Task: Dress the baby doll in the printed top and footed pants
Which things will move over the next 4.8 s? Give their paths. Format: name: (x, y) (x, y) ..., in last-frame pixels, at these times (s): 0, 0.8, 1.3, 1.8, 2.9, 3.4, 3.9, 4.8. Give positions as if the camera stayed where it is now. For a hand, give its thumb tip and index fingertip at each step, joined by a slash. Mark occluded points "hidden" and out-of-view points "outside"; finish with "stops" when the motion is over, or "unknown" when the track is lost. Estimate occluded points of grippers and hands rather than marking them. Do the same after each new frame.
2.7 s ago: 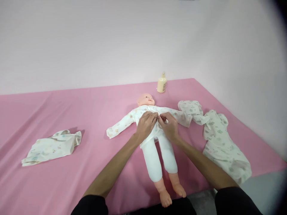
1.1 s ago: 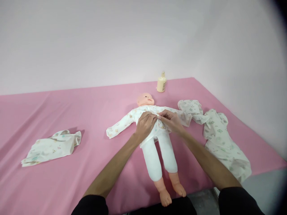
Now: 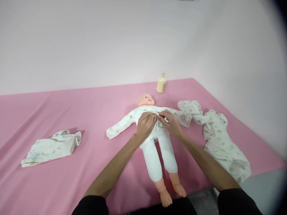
left hand: (156, 118)/(156, 118) (157, 118)/(158, 115) (156, 118)/(157, 117) (157, 118)/(157, 118) (156, 123)/(160, 121) (156, 123)/(159, 121) (155, 123)/(159, 121) (153, 123)/(157, 121)
right hand: (158, 117)/(155, 115) (159, 116)/(157, 116) (161, 116)/(156, 116) (161, 115)/(160, 118) (161, 119)/(160, 119) (160, 126)/(162, 121) (163, 119)/(159, 117) (160, 121)/(155, 115)

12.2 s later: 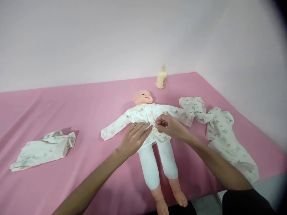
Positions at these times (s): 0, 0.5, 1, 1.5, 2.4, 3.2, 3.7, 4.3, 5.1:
white printed baby top: (149, 122) (150, 124) (152, 128) (154, 132) (149, 127) stops
white printed baby pants with elastic waist: (44, 150) (44, 150) (44, 150) (44, 150) (42, 154) (134, 161) (145, 178) (148, 194) hidden
left hand: (145, 132)/(152, 129) (152, 138)/(151, 126) (142, 148)/(141, 140) (126, 153)/(131, 150) (66, 142)/(54, 140) (133, 152)/(139, 134) (131, 154)/(130, 152) (139, 178)/(135, 144) (156, 188)/(148, 127)
right hand: (157, 127)/(157, 126) (157, 124)/(162, 125) (167, 134)/(172, 139) (167, 136)/(175, 143) (171, 141)/(172, 140) (147, 152)/(146, 143) (165, 147)/(164, 147) (163, 148)/(173, 141) (181, 153)/(182, 136)

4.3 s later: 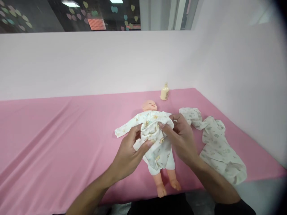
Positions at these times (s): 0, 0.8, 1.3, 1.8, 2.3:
white printed baby pants with elastic waist: (154, 140) (152, 119) (161, 133) (180, 139) (167, 149)
left hand: (149, 138)/(147, 125) (158, 130)/(155, 111) (123, 127)/(130, 128) (140, 100)/(137, 94) (137, 127)/(131, 121)
right hand: (162, 124)/(168, 123) (167, 115)/(168, 111) (200, 116)/(197, 108) (202, 83)/(202, 77) (197, 126)/(197, 123)

